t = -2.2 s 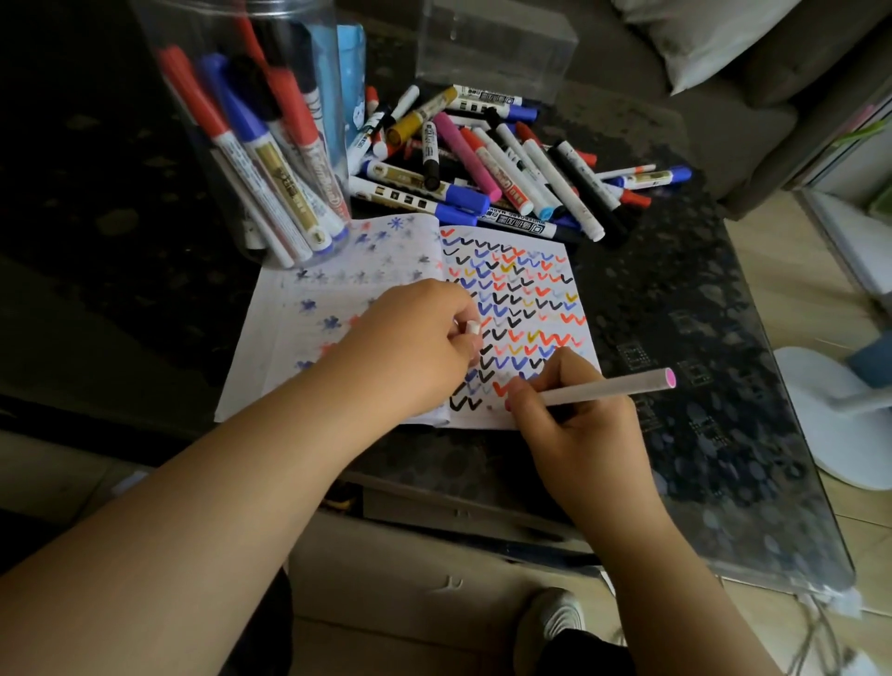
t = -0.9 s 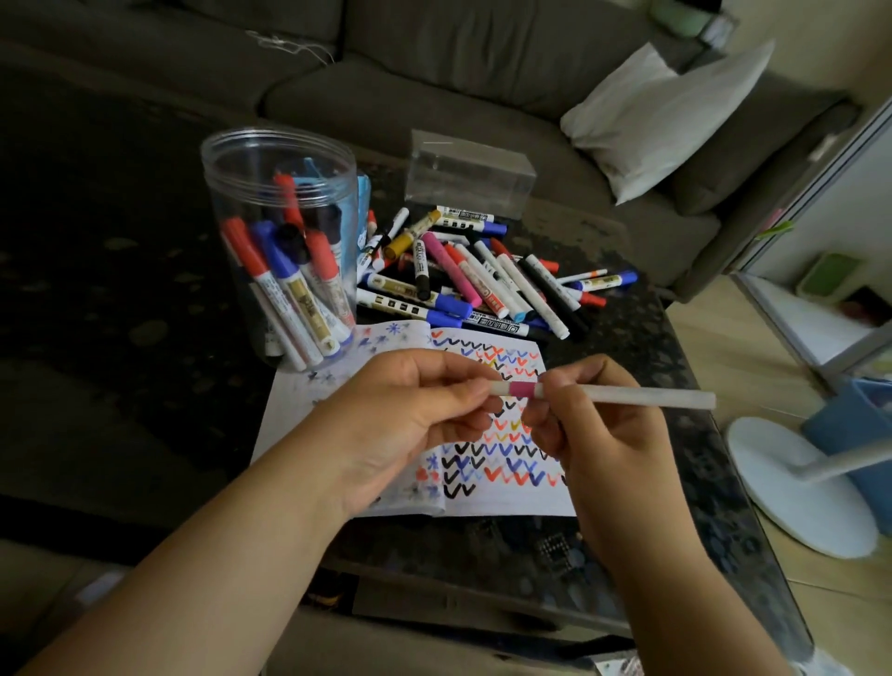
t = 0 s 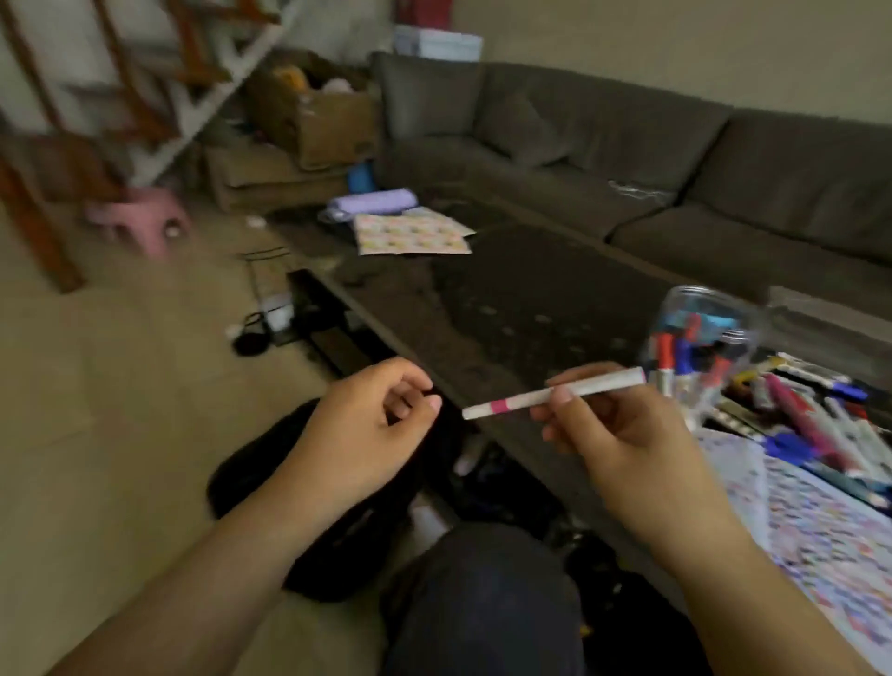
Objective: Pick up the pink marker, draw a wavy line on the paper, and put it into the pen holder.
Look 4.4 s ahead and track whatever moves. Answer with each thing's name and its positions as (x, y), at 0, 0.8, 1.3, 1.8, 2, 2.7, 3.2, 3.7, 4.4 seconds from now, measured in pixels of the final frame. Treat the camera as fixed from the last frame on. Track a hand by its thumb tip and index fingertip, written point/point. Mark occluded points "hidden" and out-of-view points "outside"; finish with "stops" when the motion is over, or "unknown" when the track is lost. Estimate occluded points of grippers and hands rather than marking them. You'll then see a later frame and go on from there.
white marker with white cap: (870, 439) (870, 439) (870, 439) (870, 439) outside (854, 590) (874, 583) outside outside
left hand: (438, 399)/(438, 396) (427, 407)/(425, 398) (794, 459)/(792, 449) (831, 481)/(828, 476) (830, 482)/(829, 478) (854, 493)/(877, 507) (862, 487)/outside (816, 474)/(829, 485) (827, 549)/(792, 546)
right hand: (548, 391)/(538, 398) (505, 419)/(505, 394) (884, 512)/(882, 496) outside outside (849, 556)/(815, 559) (862, 504)/(839, 524) outside/(848, 604) (869, 577)/(827, 591)

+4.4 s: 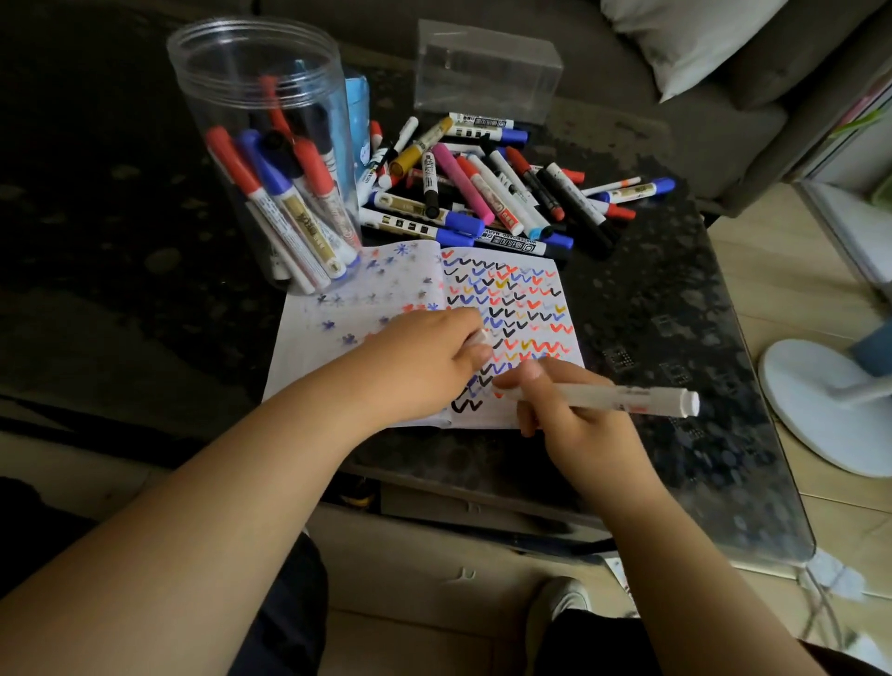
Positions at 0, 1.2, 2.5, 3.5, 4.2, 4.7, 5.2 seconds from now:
white marker with white cap: (602, 399) (574, 410) (626, 253) outside hidden hidden hidden
left hand: (490, 340)/(465, 351) (489, 340)/(462, 357) (495, 290)/(503, 324) outside outside (275, 295)/(276, 264) (483, 251)/(478, 232)
right hand: (518, 359)/(491, 392) (485, 390)/(508, 412) (549, 223)/(573, 274) outside outside (412, 287)/(409, 269) (552, 249)/(561, 227)

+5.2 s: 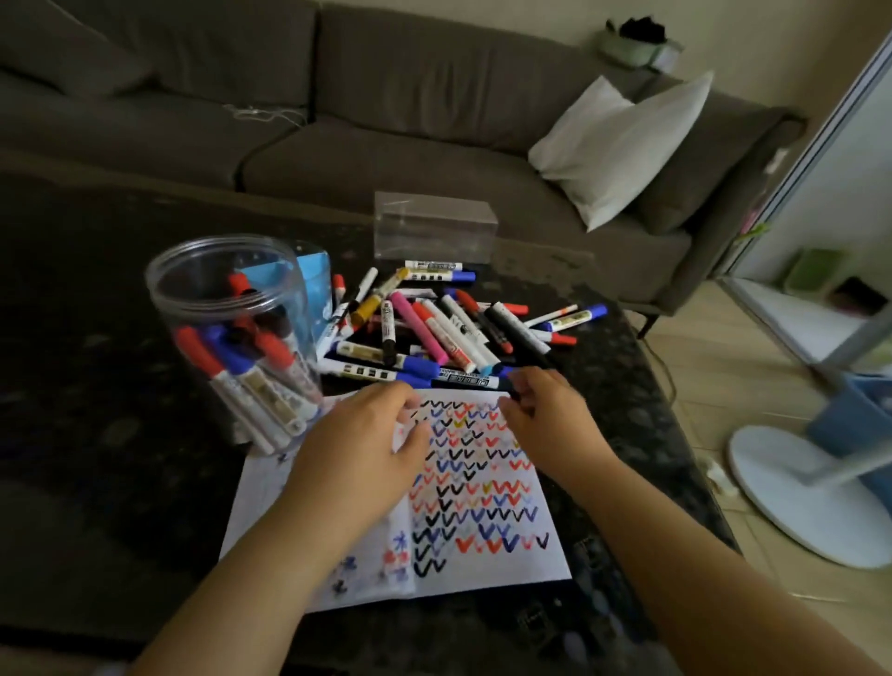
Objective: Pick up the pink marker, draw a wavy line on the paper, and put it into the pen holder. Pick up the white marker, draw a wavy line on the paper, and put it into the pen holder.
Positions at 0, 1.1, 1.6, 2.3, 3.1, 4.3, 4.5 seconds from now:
red-capped whiteboard marker: (445, 337) (461, 521) (468, 525) (454, 462) (502, 552) (545, 572) (551, 573)
left hand: (431, 413)/(426, 392) (429, 417)/(460, 420) (447, 431)/(494, 442) (437, 431)/(462, 449) (398, 416)/(408, 437) (445, 526)/(436, 513) (444, 528)/(436, 513)
right hand: (499, 391)/(507, 368) (465, 567)/(439, 586) (453, 466)/(408, 495) (436, 473)/(428, 494) (475, 518)/(467, 479) (459, 548)/(487, 572) (467, 551)/(500, 580)

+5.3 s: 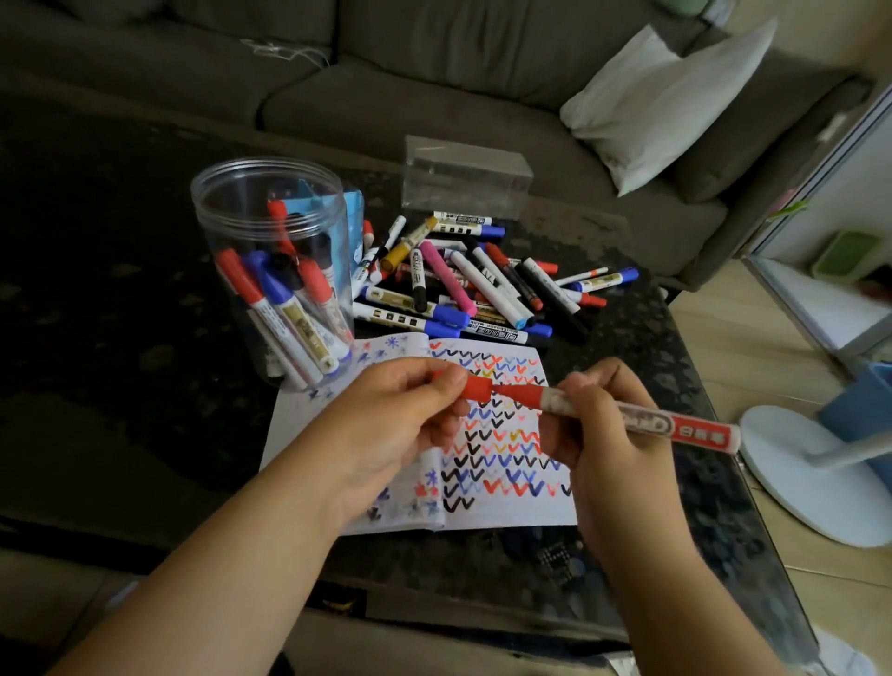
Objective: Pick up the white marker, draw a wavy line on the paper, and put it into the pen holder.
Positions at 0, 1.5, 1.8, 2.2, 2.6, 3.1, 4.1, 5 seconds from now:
red-capped whiteboard marker: (617, 415) outside outside hidden hidden hidden hidden hidden
solid pink marker: (447, 277) (447, 277) (447, 277) (447, 277) (447, 277) (447, 277) (459, 352) (487, 463)
left hand: (462, 378)/(477, 385) outside unknown
right hand: (562, 371)/(576, 414) outside outside outside (334, 411)/(332, 393) (523, 351)/(524, 330) (476, 394)/(468, 421) (473, 406)/(450, 451)

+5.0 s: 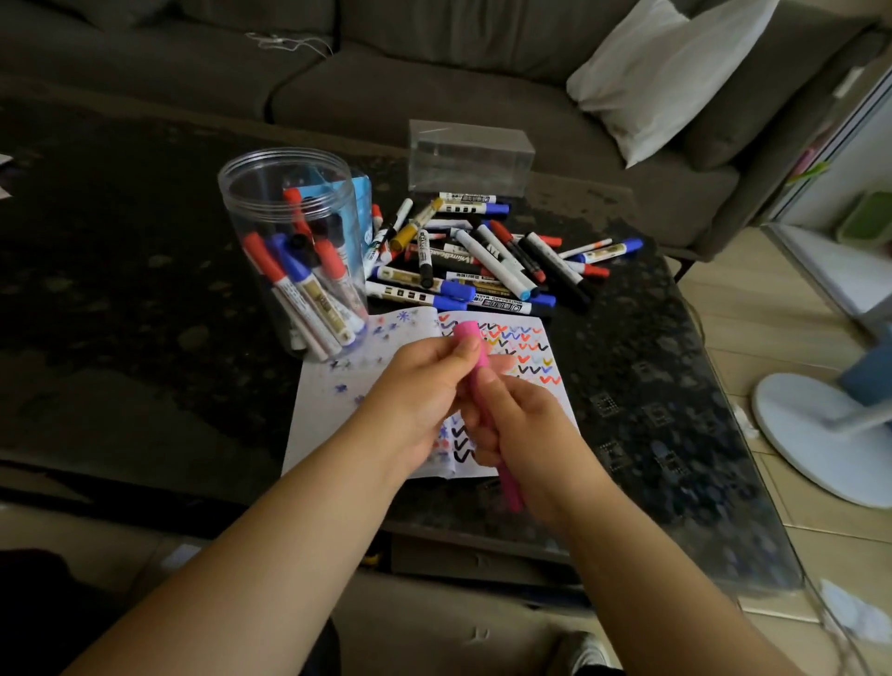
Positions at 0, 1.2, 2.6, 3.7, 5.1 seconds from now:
solid pink marker: (491, 415) (570, 449) (587, 360) (562, 368) hidden
left hand: (480, 334)/(501, 357) (490, 390)/(466, 396) (504, 387)/(510, 383) (511, 389)/(499, 414) outside
right hand: (476, 364)/(457, 403) (498, 440)/(508, 453) (542, 339)/(555, 374) (562, 333)/(576, 366) outside

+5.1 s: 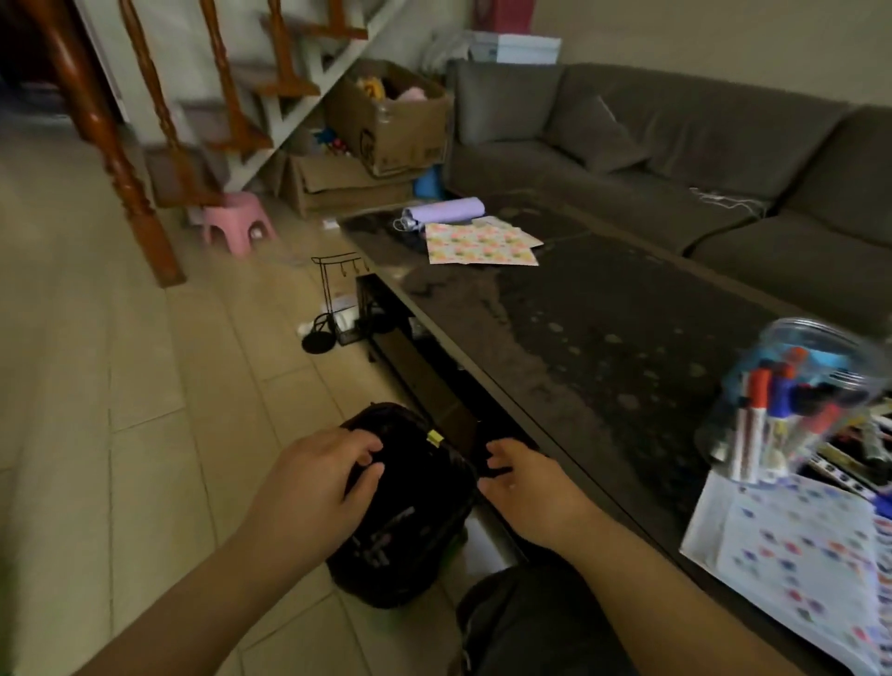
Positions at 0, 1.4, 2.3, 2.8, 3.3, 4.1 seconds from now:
left hand: (379, 471)/(383, 450) outside outside outside outside outside
right hand: (477, 477)/(483, 442) outside outside outside outside outside

